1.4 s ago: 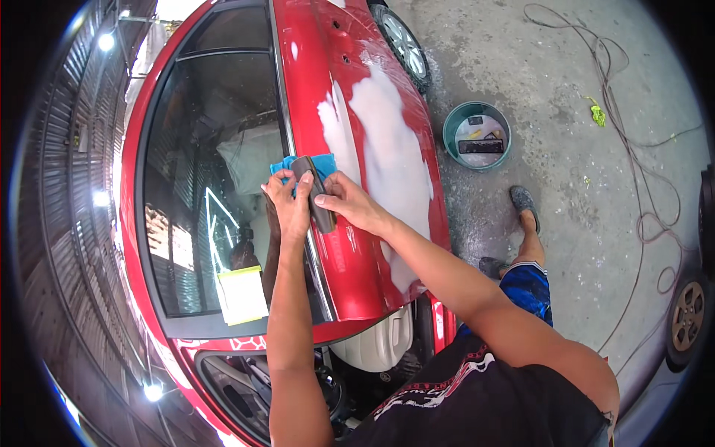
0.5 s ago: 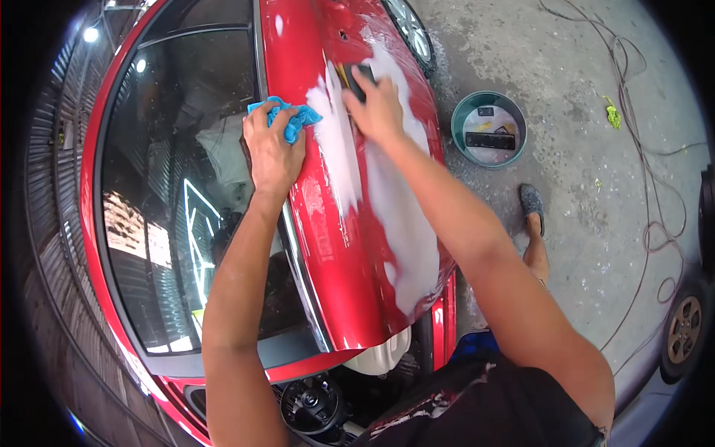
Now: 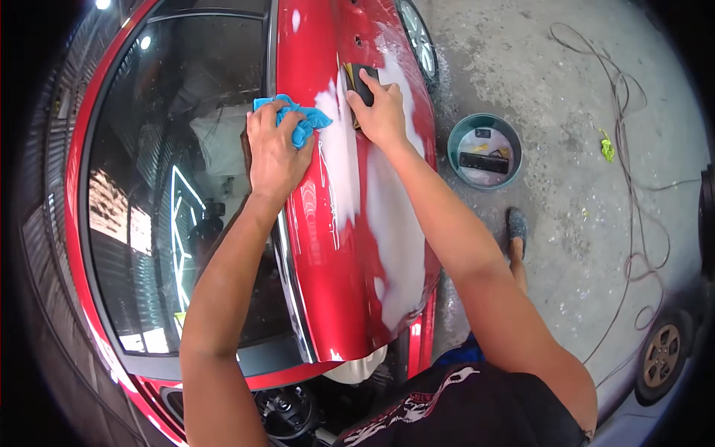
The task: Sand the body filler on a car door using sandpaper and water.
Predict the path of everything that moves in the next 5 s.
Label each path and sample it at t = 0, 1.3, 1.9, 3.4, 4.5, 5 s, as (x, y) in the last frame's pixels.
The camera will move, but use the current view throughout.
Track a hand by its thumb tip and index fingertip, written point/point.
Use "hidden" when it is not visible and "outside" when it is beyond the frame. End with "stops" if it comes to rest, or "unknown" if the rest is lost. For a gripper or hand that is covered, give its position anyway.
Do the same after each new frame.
black sanding block with yellow-backed sandpaper: (363, 92) (357, 145) (351, 82) (371, 192) (357, 83) (358, 130)
blue cloth: (294, 117) (284, 136) (291, 129) (294, 126) (297, 120) (289, 129)
left hand: (308, 136)/(302, 116) (297, 155)/(292, 136) (304, 149)/(299, 129) (305, 145)/(304, 119) (309, 138)/(304, 120) (303, 146)/(299, 124)
right hand: (347, 94)/(365, 72) (338, 129)/(351, 107) (343, 87)/(355, 69) (355, 181)/(367, 155) (348, 88)/(363, 72) (346, 133)/(359, 111)

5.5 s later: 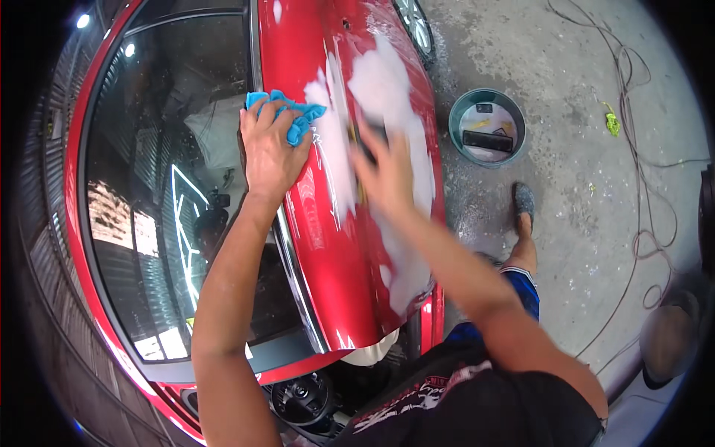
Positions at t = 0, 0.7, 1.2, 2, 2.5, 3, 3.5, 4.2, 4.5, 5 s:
black sanding block with yellow-backed sandpaper: (370, 151) (365, 50) (363, 38) (360, 41) (372, 141) (382, 185) (385, 214) (363, 40) (370, 72) (357, 47)
blue cloth: (288, 114) (304, 97) (301, 98) (298, 103) (293, 114) (294, 109) (295, 102) (303, 96) (303, 103) (298, 107)
left hand: (306, 129)/(303, 107) (322, 110)/(309, 88) (320, 115)/(307, 96) (320, 121)/(308, 104) (310, 130)/(299, 112) (310, 122)/(299, 106) (313, 115)/(302, 99) (320, 114)/(309, 97) (321, 122)/(311, 102) (315, 130)/(307, 107)
right hand: (353, 142)/(364, 115) (356, 63)/(368, 43) (348, 58)/(361, 39) (343, 46)/(356, 26) (349, 129)/(359, 101) (356, 166)/(368, 134) (365, 198)/(375, 167) (351, 49)/(364, 29) (355, 76)/(368, 52) (344, 61)/(357, 39)

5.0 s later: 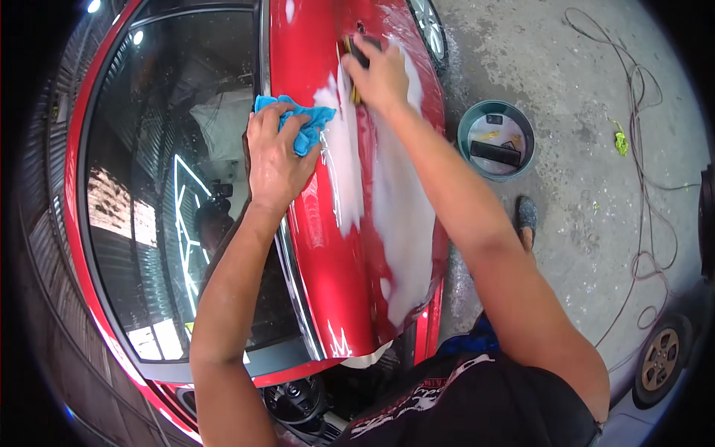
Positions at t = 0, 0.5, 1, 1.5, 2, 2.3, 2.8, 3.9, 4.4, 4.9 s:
black sanding block with yellow-backed sandpaper: (359, 60) (376, 188) (373, 121) (367, 41) (372, 51) (378, 202) (380, 192) (411, 246) (533, 172) (573, 126)
blue cloth: (297, 120) (294, 130) (296, 123) (307, 115) (308, 104) (297, 114) (296, 115) (318, 142) (374, 122) (379, 212)
left hand: (313, 144)/(306, 120) (309, 148)/(302, 125) (313, 143)/(306, 120) (319, 139)/(313, 114) (318, 124)/(311, 103) (311, 130)/(306, 109) (310, 131)/(305, 109) (337, 163)/(332, 144) (367, 119)/(368, 109) (398, 223)/(396, 216)
right hand: (345, 74)/(359, 52) (356, 167)/(367, 138) (353, 112)/(368, 88) (354, 47)/(366, 29) (358, 63)/(371, 46) (363, 191)/(375, 162) (366, 190)/(375, 158) (403, 253)/(405, 223) (528, 170)/(524, 148) (568, 109)/(554, 103)

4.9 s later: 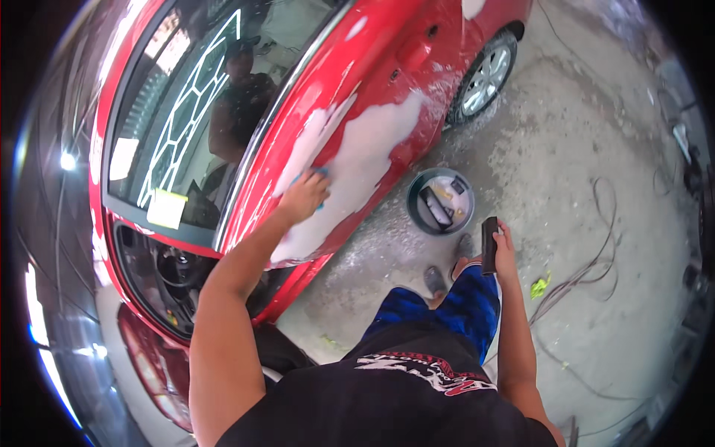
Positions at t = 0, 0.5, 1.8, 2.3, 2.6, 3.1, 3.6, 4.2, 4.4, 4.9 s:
black sanding block with yellow-backed sandpaper: (489, 245) (474, 211) (435, 179) (434, 190) (438, 188) (440, 185) (444, 173) (439, 168) (441, 171) (440, 178)
blue cloth: (317, 182) (426, 221) (370, 190) (390, 57) (319, 146) (285, 223) (283, 232) (371, 210) (415, 193) (453, 209)
left hand: (322, 198)/(325, 193) (419, 211)/(415, 217) (344, 184)/(322, 184) (382, 50)/(373, 35) (299, 127)/(284, 127) (270, 204)/(258, 215) (267, 213)/(254, 219) (358, 203)/(349, 213) (406, 187)/(397, 186) (412, 205)/(403, 200)
right hand: (496, 233)/(495, 220) (467, 201)/(465, 200) (436, 185)/(424, 171) (432, 198)/(418, 186) (436, 194)/(422, 183) (440, 191)/(426, 180) (446, 181)/(433, 170) (437, 173)/(430, 159) (435, 167)/(429, 157) (433, 177)/(425, 173)

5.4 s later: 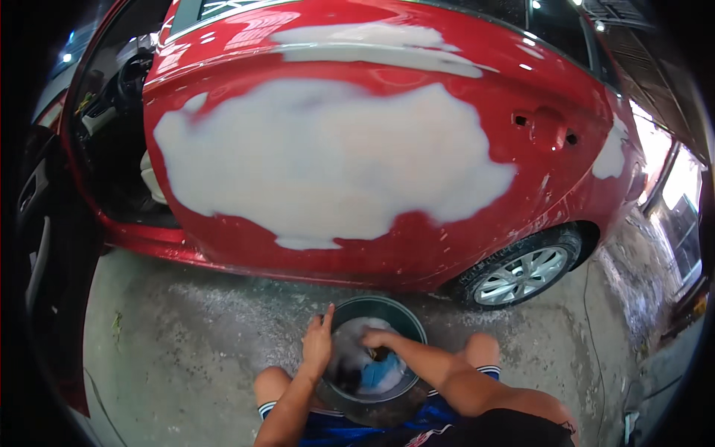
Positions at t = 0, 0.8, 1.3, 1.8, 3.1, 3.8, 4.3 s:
black sanding block with yellow-backed sandpaper: (378, 351) (376, 345) (384, 336) (472, 90) (376, 64) (416, 70) (296, 56)
left hand: (326, 334)/(331, 305) (362, 365)/(354, 347) (344, 345)/(340, 339) (339, 348)/(329, 336) (344, 344)/(336, 340) stops
right hand: (360, 342)/(361, 339) (361, 339)/(367, 337) (370, 325)/(370, 319) (470, 114)/(465, 76) (381, 81)/(362, 65) (398, 85)/(373, 65) (301, 76)/(276, 65)

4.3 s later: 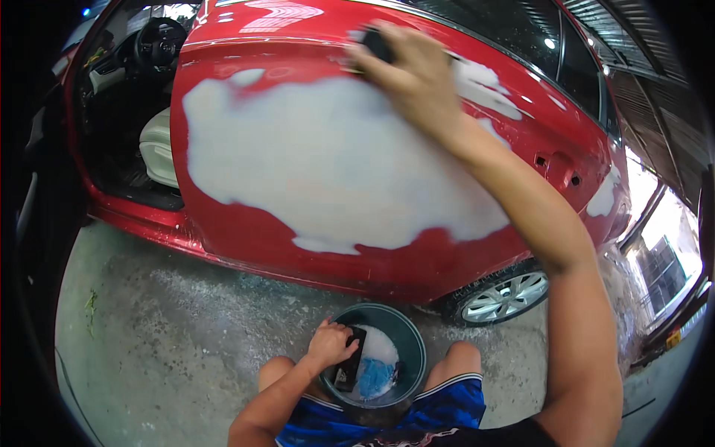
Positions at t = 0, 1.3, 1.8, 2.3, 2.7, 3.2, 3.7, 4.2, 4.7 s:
black sanding block with yellow-backed sandpaper: (385, 50) (457, 82) (449, 78) (398, 59) (480, 90) (431, 67) (376, 49) (370, 51) (361, 45)
right hand: (383, 71)/(364, 54) (439, 95)/(434, 77) (437, 93)/(431, 72) (389, 82)/(373, 66) (465, 99)/(458, 82) (420, 88)/(408, 68) (361, 73)/(343, 55) (354, 73)/(341, 55) (347, 66)/(329, 49)

